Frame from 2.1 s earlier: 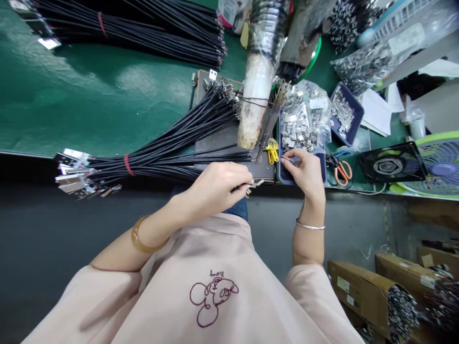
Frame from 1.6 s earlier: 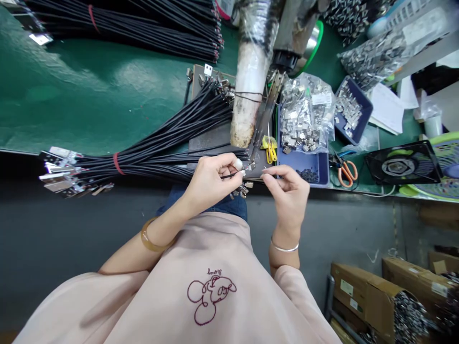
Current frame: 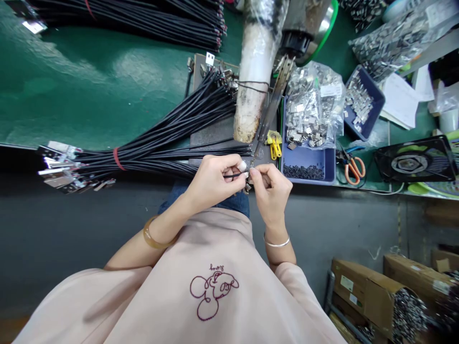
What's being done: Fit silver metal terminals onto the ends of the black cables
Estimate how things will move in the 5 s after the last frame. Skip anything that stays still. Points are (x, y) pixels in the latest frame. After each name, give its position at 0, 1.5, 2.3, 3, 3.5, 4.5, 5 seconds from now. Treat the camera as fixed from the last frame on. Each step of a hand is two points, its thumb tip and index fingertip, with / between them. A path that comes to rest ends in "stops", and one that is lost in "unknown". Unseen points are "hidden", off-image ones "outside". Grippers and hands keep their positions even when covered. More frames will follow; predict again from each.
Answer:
black cable with metal connector: (229, 175) (230, 175) (230, 173) (230, 167) (230, 169) (232, 176) (236, 168)
left hand: (243, 177)/(239, 179) (247, 174)/(247, 177) (249, 171)/(247, 176) (249, 162)/(248, 168) (248, 162)/(246, 168) (249, 174)/(252, 177) (236, 181)/(234, 189)
right hand: (252, 169)/(251, 177) (256, 169)/(257, 176) (259, 172)/(257, 173) (260, 166)/(257, 168) (258, 165)/(256, 169) (286, 171)/(289, 172) (294, 175)/(297, 177)

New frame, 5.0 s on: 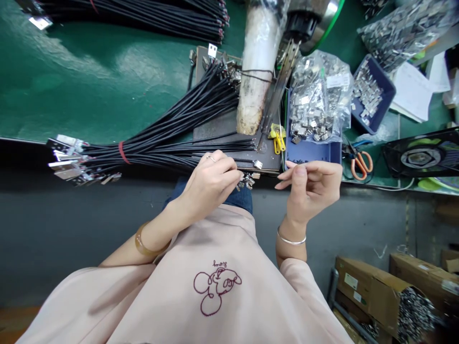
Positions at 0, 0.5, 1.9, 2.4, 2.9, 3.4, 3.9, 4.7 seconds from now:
bundle of black cables with red band: (151, 150) (150, 149) (150, 149) (152, 147) (155, 141) stops
thin metal pin tool: (279, 167) (289, 165) (301, 155) (308, 146) (297, 145) (285, 145) (270, 144) hidden
left hand: (239, 174)/(237, 183) (246, 173)/(241, 182) (238, 161)/(239, 163) (236, 153)/(237, 157) (246, 162)/(247, 166) (252, 163)/(248, 164) (257, 164)/(253, 164) (258, 168)/(256, 171)
right hand: (298, 167)/(301, 169) (281, 179)/(281, 170) (309, 173)/(313, 175) (309, 150)/(311, 152) (300, 150)/(301, 153) (309, 145)/(306, 149) (276, 164)/(276, 167) (270, 169)/(269, 169)

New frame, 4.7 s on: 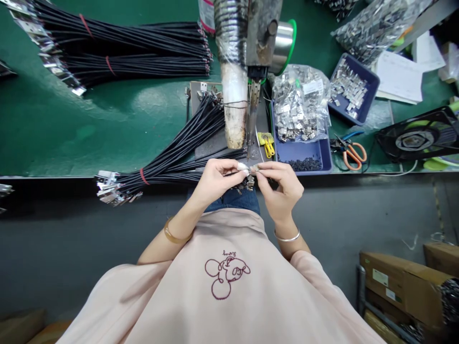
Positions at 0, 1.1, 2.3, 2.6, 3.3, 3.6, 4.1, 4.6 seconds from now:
left hand: (250, 174)/(249, 177) (247, 163)/(246, 167) (247, 164)/(245, 169) (247, 167)/(245, 171) stops
right hand: (259, 174)/(258, 174) (252, 169)/(250, 172) (254, 171)/(251, 174) (253, 173)/(250, 176) (252, 166)/(252, 173) (253, 166)/(251, 172) (255, 169)/(255, 174) (251, 167)/(251, 173)

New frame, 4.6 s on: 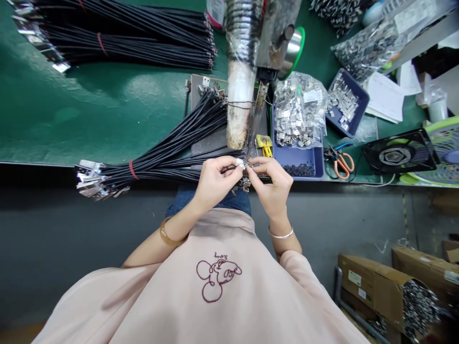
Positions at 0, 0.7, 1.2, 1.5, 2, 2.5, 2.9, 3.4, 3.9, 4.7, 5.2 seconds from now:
black cable with metal connector: (227, 170) (228, 171) (228, 171) (231, 173) (227, 179) (231, 181) hidden hidden hidden hidden hidden
thin metal pin tool: hidden hidden hidden hidden (270, 160) (278, 151) (282, 146) hidden hidden hidden hidden
left hand: (244, 169)/(244, 173) (245, 168)/(245, 172) (245, 169)/(244, 174) (244, 173)/(245, 172) (243, 176)/(240, 186) (243, 183)/(244, 183) (244, 181)/(240, 190) (241, 173)/(239, 174) (243, 175)/(239, 177) (246, 171)/(243, 176) (244, 166)/(241, 172)
right hand: (249, 169)/(249, 175) (251, 172)/(250, 178) (250, 174)/(250, 180) (255, 178)/(254, 181) (265, 171)/(266, 175) (262, 172)/(262, 177) (280, 146)/(278, 148) (264, 168)/(263, 168) (252, 167)/(249, 177) (256, 173)/(256, 174) (251, 168)/(253, 172)

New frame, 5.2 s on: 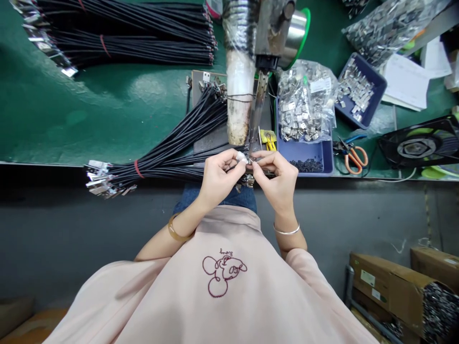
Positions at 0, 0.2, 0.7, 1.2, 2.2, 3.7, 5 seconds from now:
black cable with metal connector: hidden hidden hidden hidden (237, 174) (230, 170) (229, 166)
left hand: (246, 163)/(243, 169) (246, 163)/(242, 169) (247, 165)/(244, 172) (236, 171)/(237, 175) (247, 174)/(252, 173) (249, 172)/(247, 175) (246, 162)/(246, 166)
right hand: (254, 164)/(255, 168) (253, 162)/(255, 166) (257, 169)/(259, 174) (303, 146)/(305, 147) (268, 170)/(273, 176) (260, 173)/(258, 174) (253, 169)/(249, 172)

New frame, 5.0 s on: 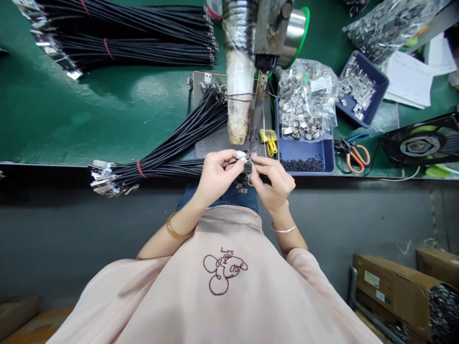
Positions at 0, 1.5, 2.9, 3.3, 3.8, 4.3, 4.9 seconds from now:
black cable with metal connector: (229, 165) (233, 167) (229, 169) (231, 166) (231, 170) (228, 175) (229, 176)
left hand: (246, 161)/(247, 165) (243, 162)/(245, 168) (245, 167)/(244, 169) (244, 160)/(243, 165) (244, 164)/(243, 169) (246, 176)/(244, 185) (240, 175)/(246, 178)
right hand: (254, 168)/(250, 171) (253, 164)/(254, 169) (254, 165)/(254, 170) (253, 162)/(251, 166) (253, 170)/(251, 175) (262, 165)/(265, 169) (256, 169)/(257, 171)

